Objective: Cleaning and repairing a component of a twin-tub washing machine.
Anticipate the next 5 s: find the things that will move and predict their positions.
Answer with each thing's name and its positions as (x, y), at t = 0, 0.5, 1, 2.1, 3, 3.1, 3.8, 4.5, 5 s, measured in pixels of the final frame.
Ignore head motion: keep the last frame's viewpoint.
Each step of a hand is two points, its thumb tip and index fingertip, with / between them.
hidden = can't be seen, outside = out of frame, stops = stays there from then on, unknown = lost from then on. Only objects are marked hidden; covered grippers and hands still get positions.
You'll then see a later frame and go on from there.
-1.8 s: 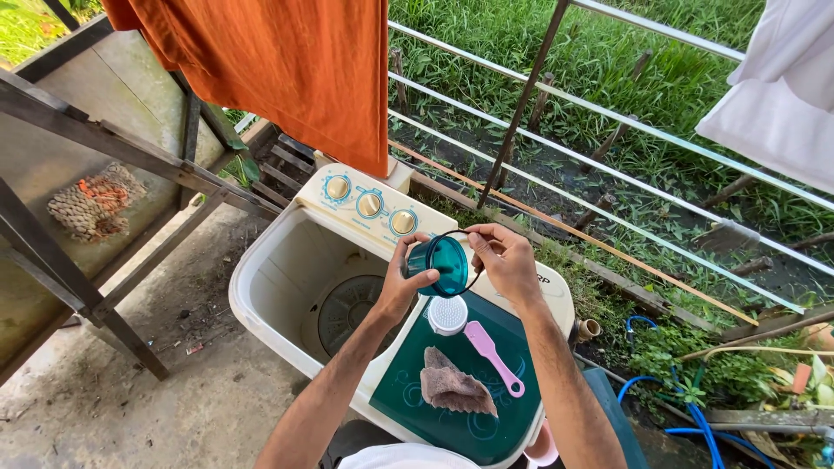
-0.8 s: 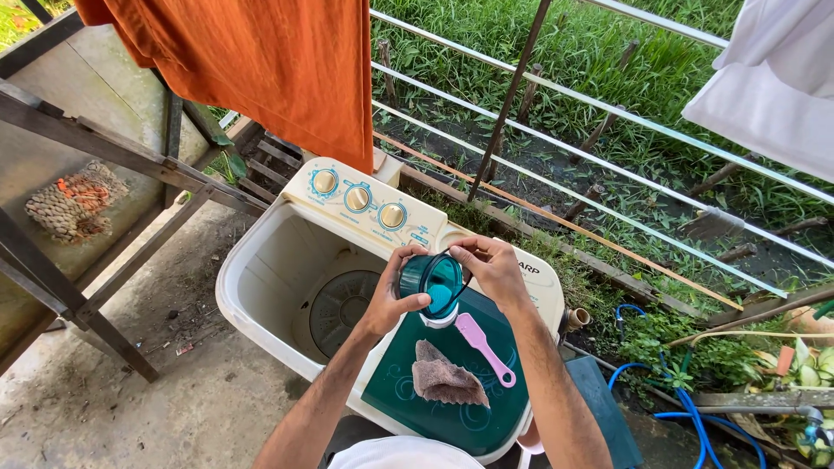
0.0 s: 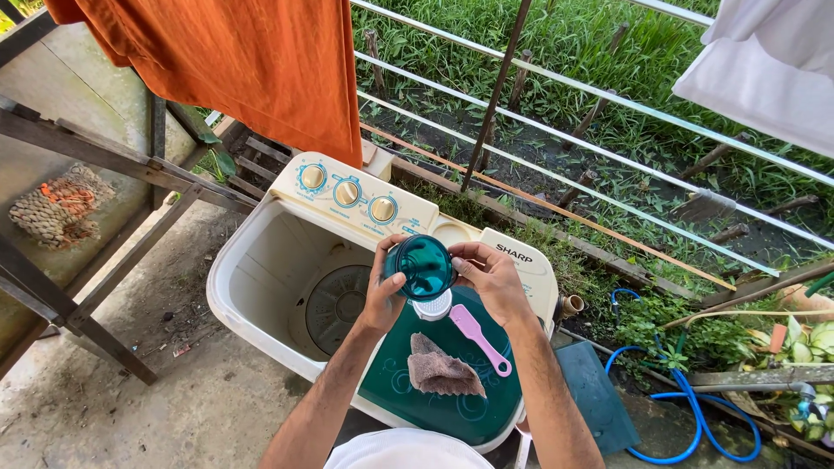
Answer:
teal translucent filter cap: (421, 267) (433, 256) (439, 245) (447, 248) (465, 255) (465, 257) (452, 264) (449, 275) (484, 281)
left hand: (402, 276)/(402, 239) (415, 262)/(411, 233) (420, 244)/(417, 225) (445, 256)/(420, 233) (428, 258)/(431, 249) (427, 259)/(430, 252) (433, 270)/(430, 243) (430, 296)/(424, 268) (441, 319)/(427, 263)
right hand: (456, 260)/(449, 254) (469, 263)/(462, 256) (471, 265)/(473, 257) (457, 280)/(463, 269) (473, 301)/(463, 286) (472, 305)/(461, 291) (470, 309)/(458, 299) (473, 283)/(469, 252) (515, 283)/(491, 274)

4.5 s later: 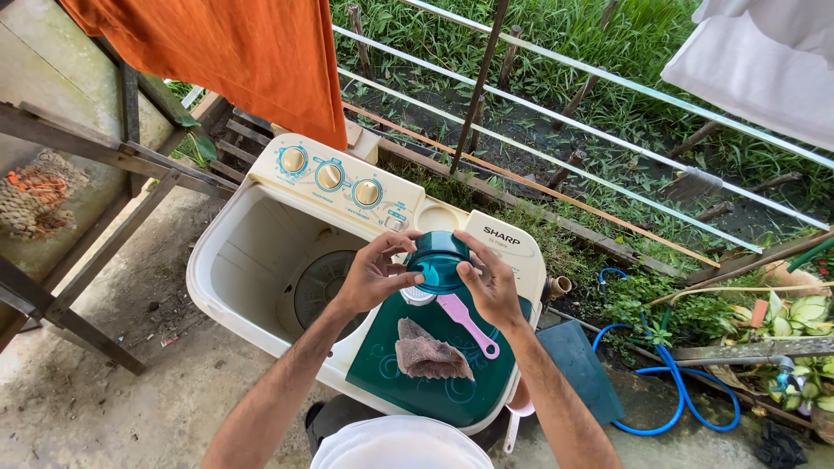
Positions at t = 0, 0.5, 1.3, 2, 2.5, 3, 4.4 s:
teal translucent filter cap: (438, 261) (474, 265) (482, 286) (439, 282) (408, 266) (380, 258) (379, 274)
white cylindrical filter: (417, 294) (419, 279) (424, 274) (384, 267) (335, 245) (272, 220) (286, 233)
left hand: (419, 282)/(412, 253) (431, 304)/(416, 248) (427, 311)/(408, 254) (408, 301)/(394, 251) (379, 279)/(370, 235) (342, 275)/(357, 228) (343, 304)/(350, 242)
right hand: (461, 268)/(458, 236) (505, 267)/(480, 257) (510, 295)/(491, 265) (417, 307)/(456, 254) (379, 290)/(431, 244) (346, 280)/(411, 238) (401, 279)/(375, 264)

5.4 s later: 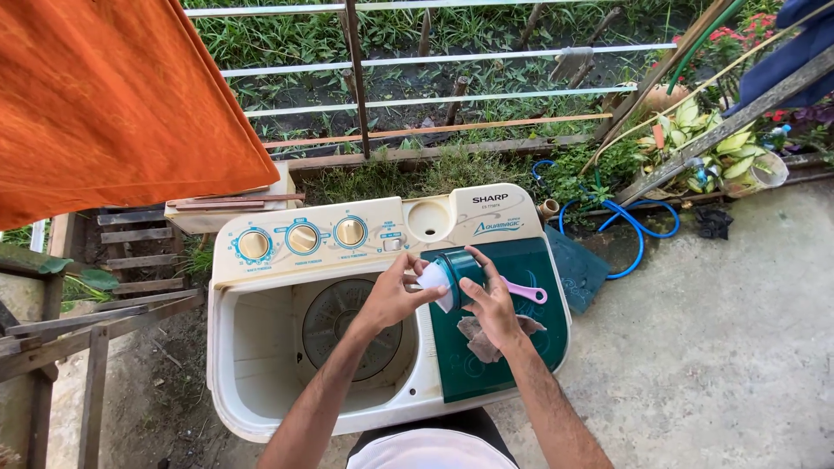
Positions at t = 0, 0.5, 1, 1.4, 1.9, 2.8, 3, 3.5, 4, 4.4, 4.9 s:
teal translucent filter cap: (461, 275) (493, 229) (506, 213) (497, 207) (457, 187) (435, 197) stops
white cylindrical filter: (435, 284) (435, 239) (441, 206) (434, 208) (426, 203) (417, 206) (417, 207) hidden hidden hidden hidden
left hand: (441, 293)/(420, 274) (446, 264)/(427, 214) (444, 228)/(437, 180) (439, 233)/(429, 177) (431, 229)/(413, 171) (430, 234)/(416, 175) (430, 235)/(417, 176) (429, 236)/(419, 177) (431, 234)/(418, 178) (432, 233)/(417, 177) (439, 228)/(417, 172)
right hand: (466, 278)/(467, 249) (500, 226)/(501, 203) (512, 209)/(517, 186) (500, 205)/(512, 180) (446, 211)/(473, 150) (434, 226)/(428, 165) (437, 225)/(428, 165) (440, 230)/(426, 176) (438, 227)/(424, 173) stops

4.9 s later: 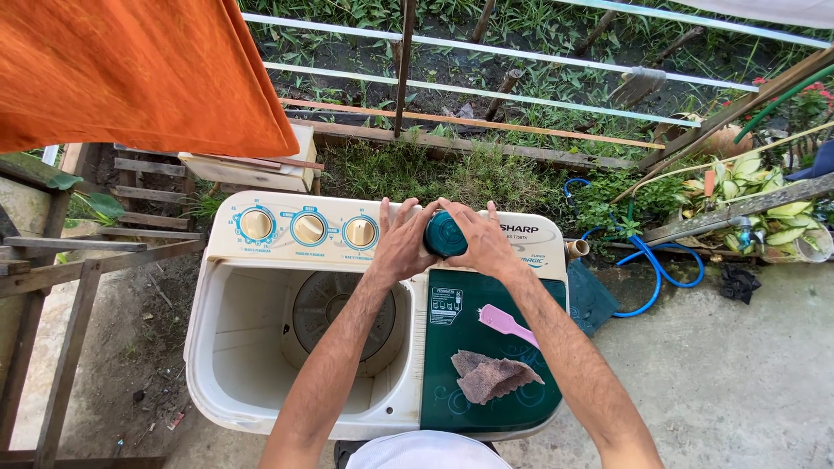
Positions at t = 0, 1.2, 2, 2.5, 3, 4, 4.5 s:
left hand: (443, 264)/(434, 202) (432, 259)/(441, 202) (422, 263)/(443, 207) (453, 273)/(451, 204) (455, 261)/(444, 213) (434, 268)/(451, 213) (422, 264)/(458, 211)
right hand: (445, 264)/(443, 198) (444, 262)/(450, 203) (431, 259)/(456, 208) (465, 266)/(468, 211) (468, 268)/(467, 219) (461, 269)/(471, 226) (474, 245)/(466, 217)

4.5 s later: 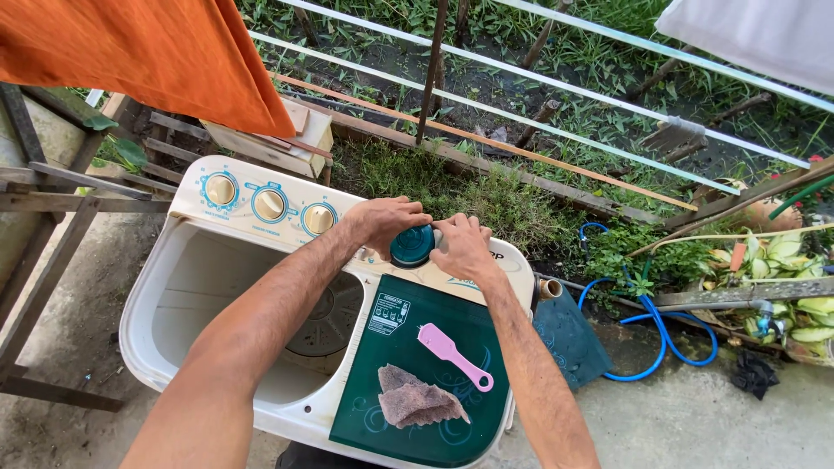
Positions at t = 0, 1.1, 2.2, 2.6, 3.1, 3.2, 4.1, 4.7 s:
left hand: (380, 265)/(429, 217) (405, 273)/(407, 209) (397, 270)/(421, 210) (389, 267)/(425, 212) (392, 262)/(434, 213) (393, 262)/(435, 214) (377, 261)/(434, 227) (369, 260)/(431, 236)
right hand: (436, 255)/(435, 225) (413, 251)/(424, 222) (412, 253)/(429, 213) (413, 252)/(435, 223) (417, 252)/(444, 225) (417, 252)/(444, 226) (404, 257)/(438, 242) (396, 254)/(433, 252)

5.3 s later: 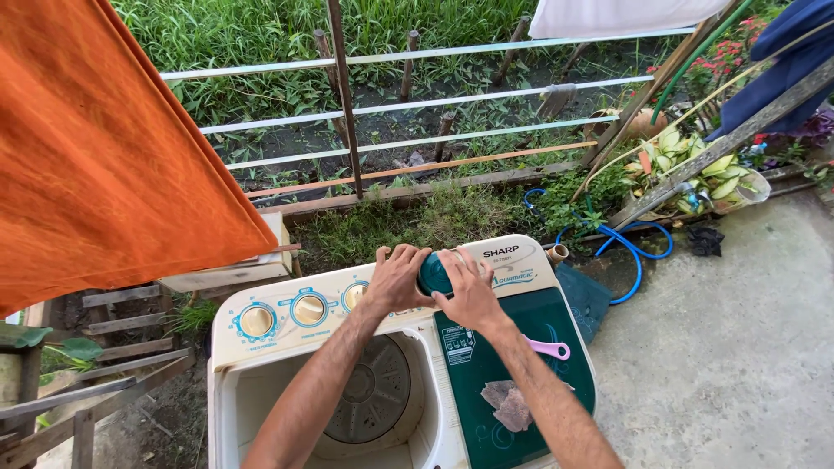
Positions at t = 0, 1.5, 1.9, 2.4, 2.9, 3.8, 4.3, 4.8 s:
left hand: (435, 310)/(426, 250) (427, 296)/(426, 244) (436, 291)/(423, 242) (443, 290)/(421, 243) (445, 289)/(412, 255) (444, 293)/(413, 256) (446, 299)/(415, 271) (519, 395)/(490, 358)
right hand: (436, 292)/(446, 251) (424, 288)/(444, 253) (426, 283)/(444, 253) (424, 286)/(437, 250) (440, 293)/(435, 254) (448, 293)/(430, 253) (453, 297)/(439, 257) (492, 347)/(476, 317)

